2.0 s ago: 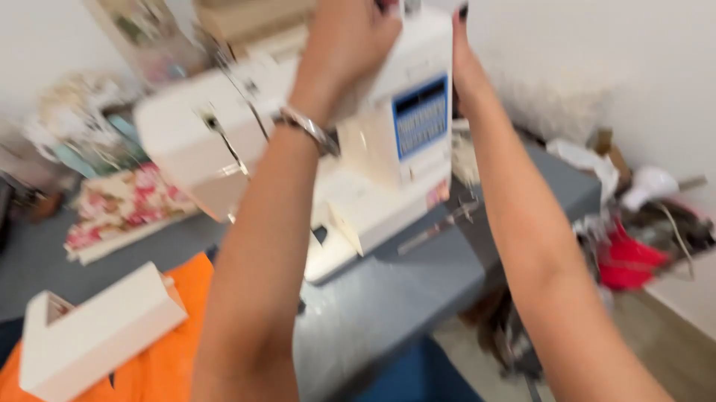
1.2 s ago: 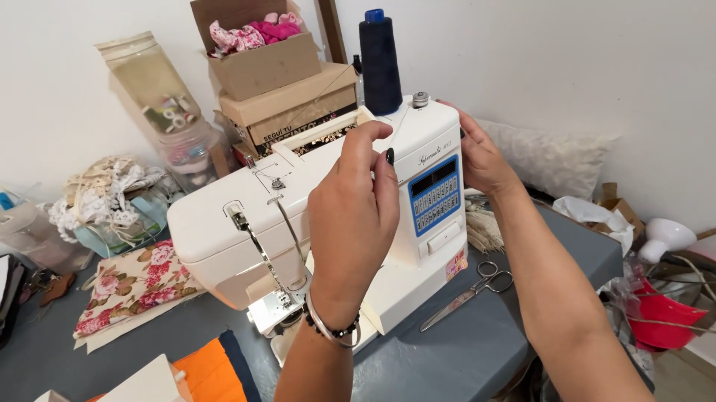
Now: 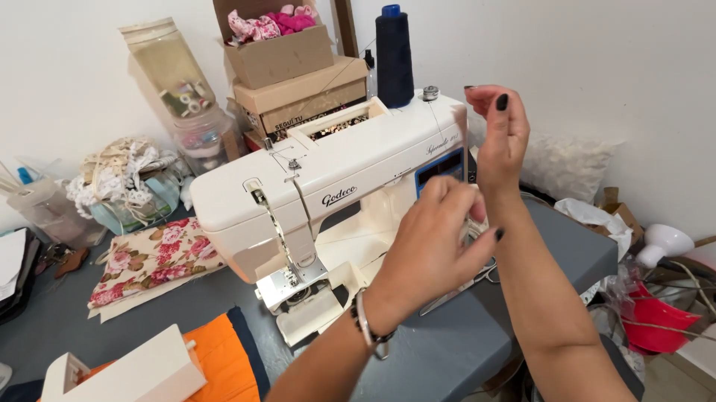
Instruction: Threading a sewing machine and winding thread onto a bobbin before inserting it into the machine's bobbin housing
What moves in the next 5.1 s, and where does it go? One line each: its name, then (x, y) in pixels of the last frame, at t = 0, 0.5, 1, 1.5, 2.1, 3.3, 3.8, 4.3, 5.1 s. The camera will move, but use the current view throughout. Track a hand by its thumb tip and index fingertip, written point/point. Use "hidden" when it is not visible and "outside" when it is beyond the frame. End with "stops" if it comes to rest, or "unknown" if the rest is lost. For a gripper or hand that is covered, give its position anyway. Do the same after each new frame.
strand of dark thread: (440, 134) (424, 143) (410, 150) (412, 147) (400, 158) (504, 179) (538, 240) (513, 221) (416, 136)
left hand: (483, 230)/(471, 218) (360, 286)/(364, 258) (305, 317)/(327, 307) (281, 308)/(293, 320) (303, 337)/(304, 347) (648, 347)/(638, 378) outside (650, 398)/(580, 358) (444, 220)/(406, 214)
right hand: (509, 97)/(477, 93) (410, 264)/(411, 241) (356, 263)/(367, 255) (349, 260)/(353, 259) (361, 379)/(365, 353) outside/(653, 371) (502, 74)/(464, 92) (469, 90)/(456, 85) (474, 16)/(432, 22)

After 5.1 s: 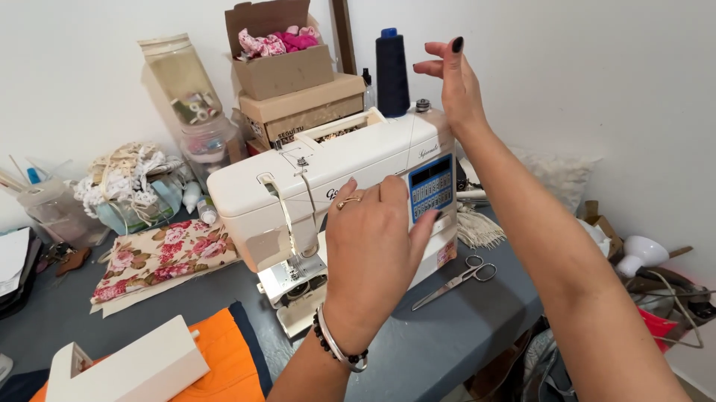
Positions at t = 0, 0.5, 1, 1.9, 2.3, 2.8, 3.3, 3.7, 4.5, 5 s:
right hand: (459, 44)/(425, 49) (483, 52)/(434, 56) (491, 142)/(456, 149) (482, 148)/(448, 159) (481, 148)/(447, 159) (478, 148)/(446, 161) stops

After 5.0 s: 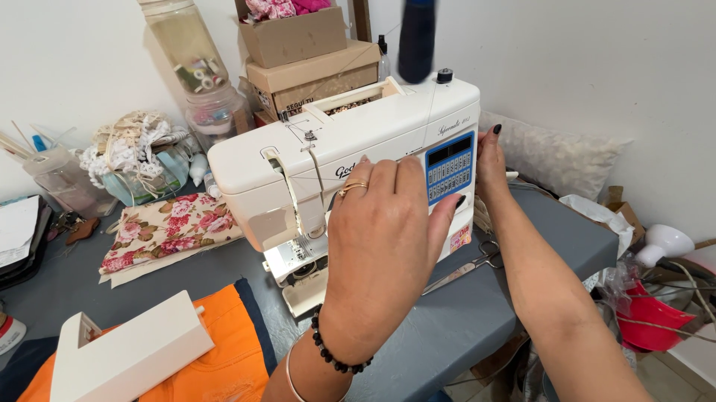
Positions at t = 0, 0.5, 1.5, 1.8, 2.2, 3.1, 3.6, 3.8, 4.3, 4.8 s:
left hand: (455, 201)/(415, 187) (452, 199)/(414, 189) (455, 196)/(419, 180) (453, 190)/(417, 174) (451, 190)/(418, 172) (452, 193)/(418, 180) (453, 193)/(418, 181) (452, 193)/(418, 183) (452, 195)/(422, 175) (451, 195)/(418, 168)

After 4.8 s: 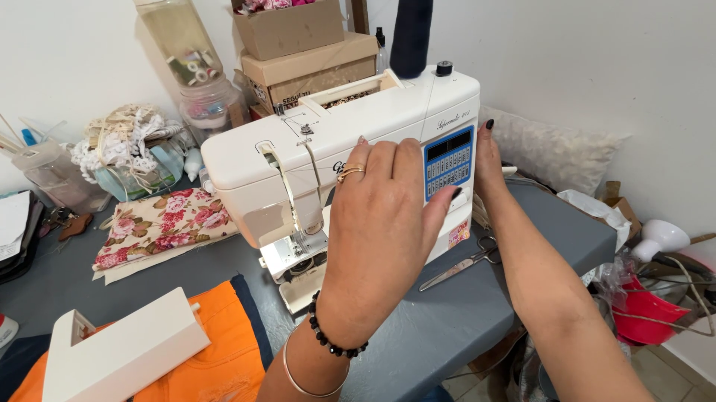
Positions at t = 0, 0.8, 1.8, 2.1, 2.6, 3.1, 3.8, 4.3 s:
small metal bobbin: (444, 68) (444, 68) (444, 68) (444, 68) (444, 68) (444, 68) (436, 70) outside
strand of dark thread: (428, 106) (434, 105) (440, 108) (440, 111) (439, 104) (438, 98) (416, 108) (429, 85)
left hand: (451, 190)/(418, 162) (456, 190)/(422, 147) (455, 193)/(419, 154) (456, 195)/(419, 153) (464, 192)/(432, 148) (447, 177)/(420, 135) (385, 144)/(392, 139) (386, 140)/(390, 138)
right hand: (489, 122)/(454, 137) (471, 87)/(459, 80) (531, 107)/(524, 107) (544, 115)/(528, 114) (547, 111)/(508, 111) (495, 62)/(474, 61) (437, 71)/(438, 67) outside

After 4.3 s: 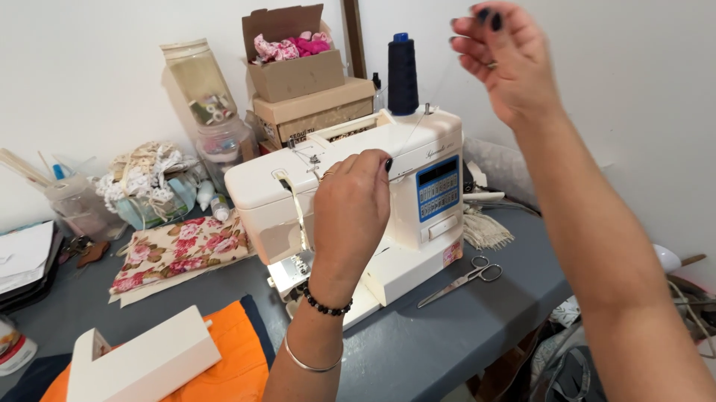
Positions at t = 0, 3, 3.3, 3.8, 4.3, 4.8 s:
small metal bobbin: (482, 16) (472, 306) (356, 321) (278, 326) (275, 335) (277, 341)
metal bobbin case: hidden (306, 344) (291, 339) (266, 329) (278, 337) (283, 344)
strand of dark thread: (416, 121) hidden hidden (318, 365) (324, 369) (326, 368)
left hand: (382, 165)/(386, 163) outside/(339, 376) (294, 367)/(308, 372) (250, 335)/(259, 322) (268, 345)/(268, 330) (288, 353)/(283, 328)
right hand: (492, 18)/(480, 17) (484, 312)/(475, 298) (376, 325)/(366, 313) (294, 330)/(288, 318) (294, 335)/(286, 329) (290, 340)/(291, 323)

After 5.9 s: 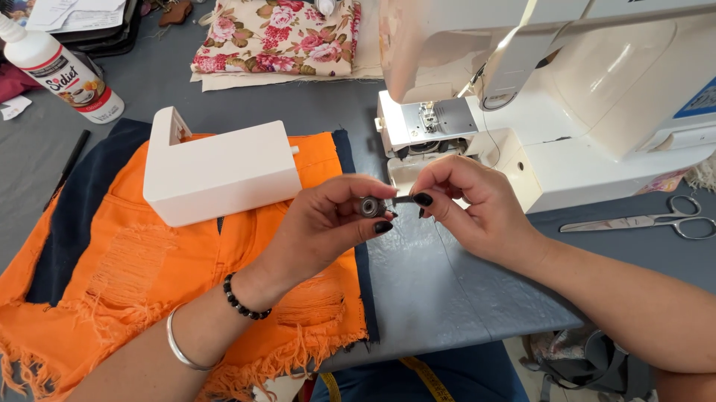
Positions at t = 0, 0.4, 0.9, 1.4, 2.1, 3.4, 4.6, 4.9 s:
metal bobbin case: (373, 208) (384, 206) (384, 209) (386, 209) (388, 207) hidden hidden hidden
strand of dark thread: (405, 200) (435, 246) (437, 247) (413, 234) (406, 242) hidden hidden hidden
left hand: (389, 224)/(390, 193) (387, 219)/(398, 192) (387, 223)/(397, 196) (390, 219)/(402, 196) (388, 214)/(400, 192) (386, 223)/(401, 215) (425, 143)/(407, 125) (421, 146)/(412, 110)
right hand: (419, 195)/(415, 195) (433, 208)/(425, 211) (426, 208)/(421, 211) (410, 235)/(409, 238) (407, 237)/(403, 238) (460, 171)/(504, 160) (526, 121)/(541, 129) (519, 121)/(534, 129)

